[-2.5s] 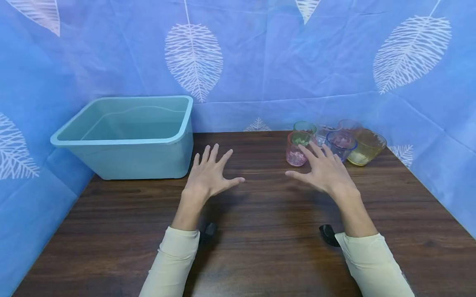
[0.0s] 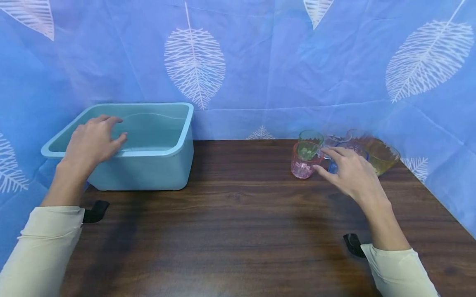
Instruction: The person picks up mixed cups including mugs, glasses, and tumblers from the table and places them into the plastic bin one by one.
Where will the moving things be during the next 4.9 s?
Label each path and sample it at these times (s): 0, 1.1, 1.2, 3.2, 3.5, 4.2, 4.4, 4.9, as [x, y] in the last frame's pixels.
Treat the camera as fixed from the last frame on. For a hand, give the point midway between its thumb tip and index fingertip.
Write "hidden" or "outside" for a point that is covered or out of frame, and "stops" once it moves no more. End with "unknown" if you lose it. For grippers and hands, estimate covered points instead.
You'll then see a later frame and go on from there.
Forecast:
light blue plastic bin: [128, 147] [128, 147] [128, 147] hidden hidden hidden [136, 153] [141, 154]
left hand: [128, 128] [91, 119] [88, 117] unknown
right hand: [323, 159] [330, 159] [330, 160] [343, 159] stops

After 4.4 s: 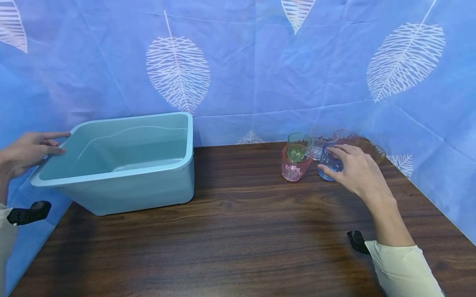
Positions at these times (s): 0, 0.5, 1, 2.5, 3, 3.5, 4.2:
light blue plastic bin: [120, 164] [126, 165] [129, 167] hidden hidden hidden [166, 180]
left hand: [69, 139] [75, 141] [82, 136] unknown
right hand: [330, 159] [331, 159] [332, 159] [336, 158] stops

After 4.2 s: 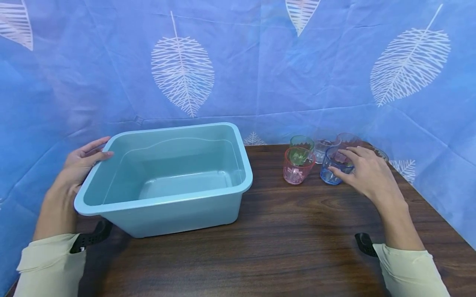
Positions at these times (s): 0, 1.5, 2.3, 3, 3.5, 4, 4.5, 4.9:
light blue plastic bin: [168, 179] [184, 185] [188, 188] [192, 190] [194, 191] [195, 191] [203, 195] [208, 197]
left hand: [119, 145] [131, 148] [134, 151] [135, 153] [138, 152] [140, 153] [145, 156] [148, 156]

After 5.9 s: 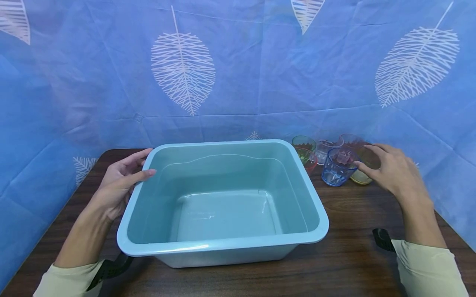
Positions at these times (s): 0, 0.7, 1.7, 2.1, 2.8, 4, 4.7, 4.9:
light blue plastic bin: [222, 203] [233, 206] [249, 210] [252, 212] [257, 212] stops
left hand: [161, 160] [170, 162] [180, 165] [183, 165] [185, 166] stops
right hand: [366, 154] [372, 152] [378, 151] [378, 151] [377, 151] [380, 152] [385, 149] [389, 149]

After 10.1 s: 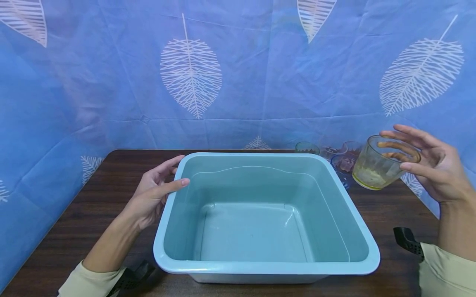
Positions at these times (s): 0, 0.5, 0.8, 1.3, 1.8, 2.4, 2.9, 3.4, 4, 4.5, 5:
yellow translucent cup: [382, 163] [383, 164] [384, 165] [387, 166] [387, 165] [387, 165] [381, 165] [377, 164] [358, 169] [339, 175] [323, 180]
right hand: [400, 145] [401, 147] [403, 147] [407, 145] [407, 145] [406, 145] [402, 145] [399, 144] [381, 151] [354, 158] [337, 168]

